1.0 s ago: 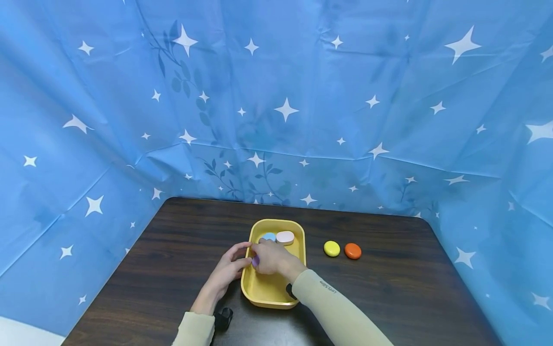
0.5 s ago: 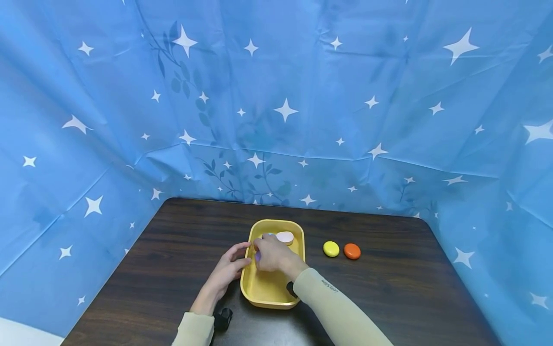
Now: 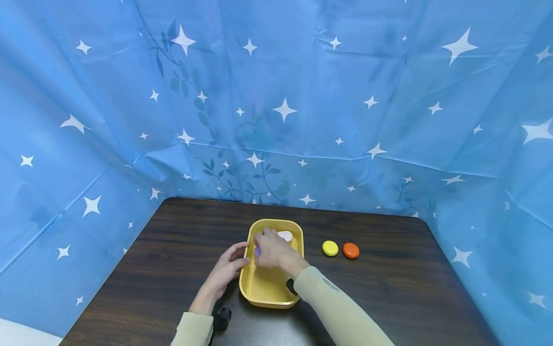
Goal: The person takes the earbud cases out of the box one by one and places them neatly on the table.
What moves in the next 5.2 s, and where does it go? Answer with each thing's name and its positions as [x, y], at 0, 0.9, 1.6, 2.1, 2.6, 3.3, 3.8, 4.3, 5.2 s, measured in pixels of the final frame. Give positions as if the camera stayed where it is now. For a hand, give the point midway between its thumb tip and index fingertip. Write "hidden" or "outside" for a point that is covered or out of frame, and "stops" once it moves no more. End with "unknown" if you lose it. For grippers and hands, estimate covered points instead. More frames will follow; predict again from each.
purple earbud case: [257, 252] [262, 245] [269, 239] [277, 236] [287, 236] [298, 236] [306, 235] [311, 236] [312, 241]
right hand: [261, 254] [264, 247] [270, 243] [279, 241] [288, 240] [299, 239] [307, 237] [313, 237] [314, 242]

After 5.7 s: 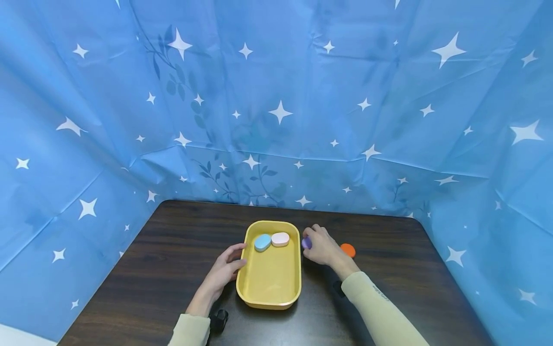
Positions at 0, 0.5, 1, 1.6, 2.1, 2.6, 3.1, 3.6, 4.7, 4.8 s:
right hand: [308, 245] [306, 248] [305, 250] [306, 249] [309, 241] [306, 236] [299, 233] [291, 232] [279, 238] [278, 239]

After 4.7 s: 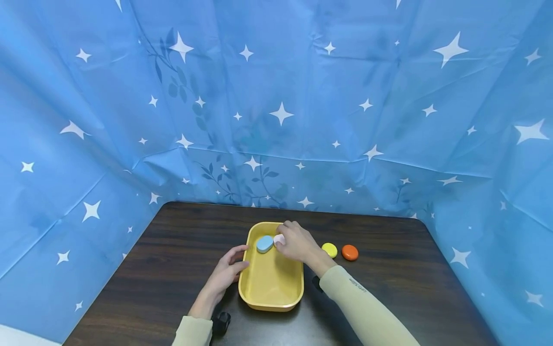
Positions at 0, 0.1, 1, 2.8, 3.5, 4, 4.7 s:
right hand: [281, 240] [280, 240] [277, 244] [278, 249] stops

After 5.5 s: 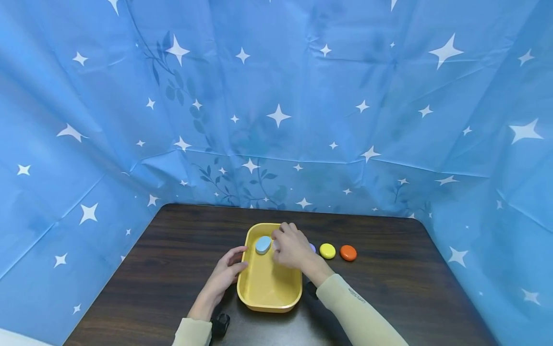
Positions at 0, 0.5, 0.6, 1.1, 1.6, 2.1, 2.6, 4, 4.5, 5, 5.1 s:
pale pink earbud case: [276, 246] [281, 246] [283, 246] [288, 248] [297, 250] [304, 251] [313, 252] [329, 253] [335, 255] [342, 256] [342, 256]
right hand: [279, 246] [284, 247] [285, 247] [292, 248] [300, 250] [306, 252] [314, 253] [330, 253] [338, 256] [345, 258] [346, 258]

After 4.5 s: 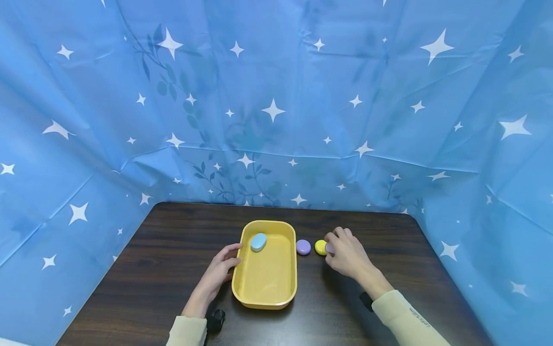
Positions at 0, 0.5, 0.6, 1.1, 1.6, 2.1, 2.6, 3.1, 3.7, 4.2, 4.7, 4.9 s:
pale pink earbud case: [329, 248] [335, 249] [335, 249] [343, 247] [348, 246] [353, 246] [356, 247] stops
right hand: [332, 249] [339, 252] [340, 251] [346, 250] [351, 249] [358, 248] [360, 249] [361, 250] [362, 248] [358, 243] [352, 243] [349, 243]

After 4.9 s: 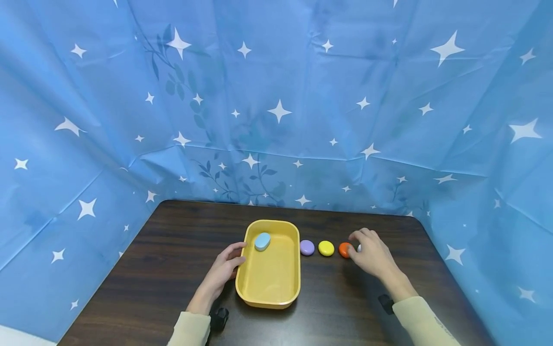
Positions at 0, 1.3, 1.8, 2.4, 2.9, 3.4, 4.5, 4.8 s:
right hand: [354, 245] [325, 240] [316, 239] [306, 237] [296, 239] [289, 235] [272, 230] [269, 230]

